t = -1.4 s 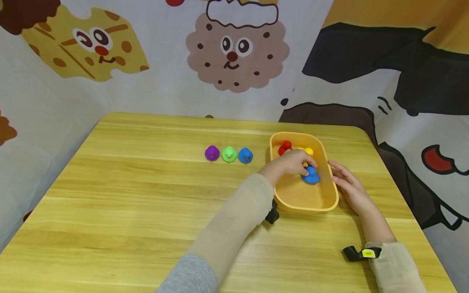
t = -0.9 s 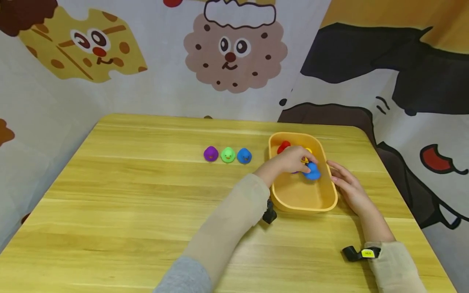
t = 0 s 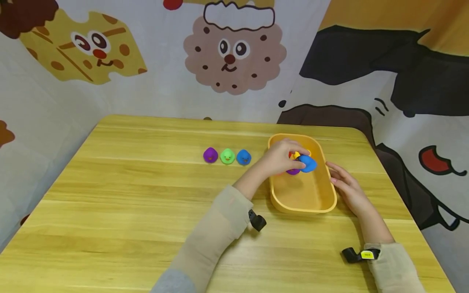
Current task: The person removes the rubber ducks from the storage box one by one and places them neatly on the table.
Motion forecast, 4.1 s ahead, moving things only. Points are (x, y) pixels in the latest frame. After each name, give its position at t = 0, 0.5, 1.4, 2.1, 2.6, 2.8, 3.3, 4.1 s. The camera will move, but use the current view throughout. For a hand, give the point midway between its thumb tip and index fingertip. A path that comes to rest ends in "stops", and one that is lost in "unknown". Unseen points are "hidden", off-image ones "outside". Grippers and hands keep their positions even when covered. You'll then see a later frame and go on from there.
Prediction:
blue rubber duck: (306, 164) (295, 156) (257, 146) (222, 141) (205, 142) (199, 144) (193, 146) (194, 152)
left hand: (310, 161) (299, 154) (261, 143) (225, 137) (207, 138) (202, 140) (195, 142) (196, 148)

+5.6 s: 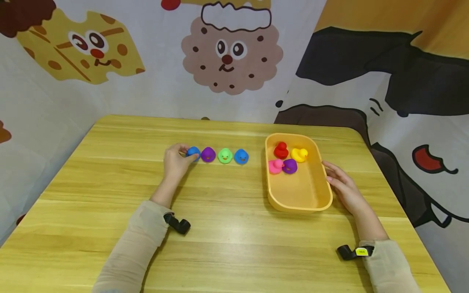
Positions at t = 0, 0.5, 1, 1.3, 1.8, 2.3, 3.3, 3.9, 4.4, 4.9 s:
left hand: (194, 152) (196, 139) (225, 137) (250, 140) (279, 152) (294, 161) (294, 165) (294, 167) (295, 167) (298, 164)

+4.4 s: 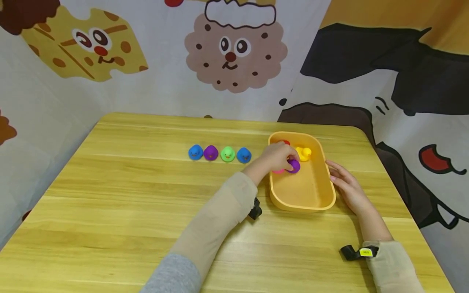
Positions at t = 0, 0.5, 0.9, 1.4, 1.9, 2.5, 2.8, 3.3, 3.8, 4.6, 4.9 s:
purple rubber duck: (293, 166) (296, 163) (299, 159) (291, 157) (277, 154) (251, 149) (238, 147) (215, 145) (197, 146) (177, 149) (177, 150)
left hand: (298, 166) (302, 163) (304, 159) (297, 157) (283, 155) (255, 150) (241, 149) (216, 146) (197, 146) (176, 148) (176, 149)

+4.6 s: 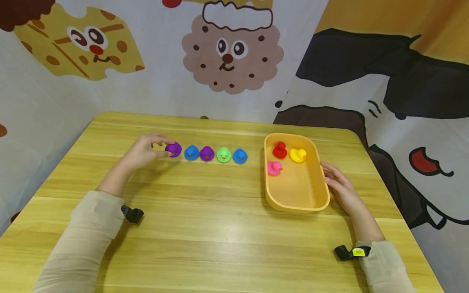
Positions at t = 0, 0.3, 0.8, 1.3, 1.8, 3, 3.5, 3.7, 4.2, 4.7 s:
left hand: (173, 149) (172, 150) (173, 151) (174, 151) (174, 149) (214, 146) (241, 152) (250, 153) (267, 158) (278, 161)

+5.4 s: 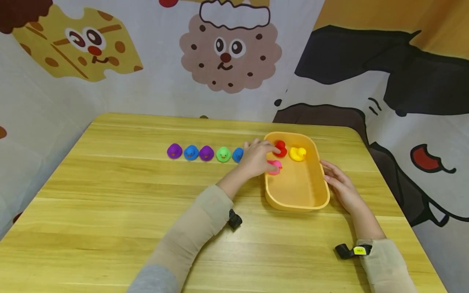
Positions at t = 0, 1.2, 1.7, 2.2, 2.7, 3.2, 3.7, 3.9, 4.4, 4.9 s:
pink rubber duck: (275, 168) (276, 167) (276, 168) (277, 167) (276, 158) (274, 150) (265, 144) (257, 141) (232, 140) (207, 138)
left hand: (282, 162) (281, 165) (281, 166) (281, 164) (281, 154) (279, 148) (269, 141) (260, 139) (233, 138) (207, 138)

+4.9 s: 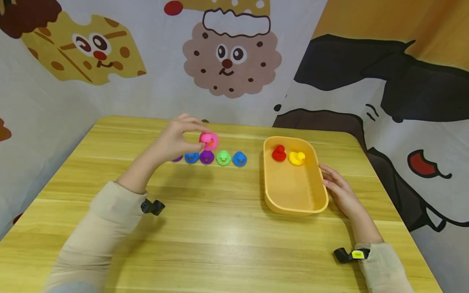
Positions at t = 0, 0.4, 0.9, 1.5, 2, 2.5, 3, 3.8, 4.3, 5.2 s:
pink rubber duck: (209, 141) (191, 140) (172, 138) (160, 141) (156, 147) (158, 153) stops
left hand: (208, 140) (190, 140) (171, 138) (158, 140) (156, 147) (159, 152) (158, 153) (157, 149) (172, 135) (243, 141)

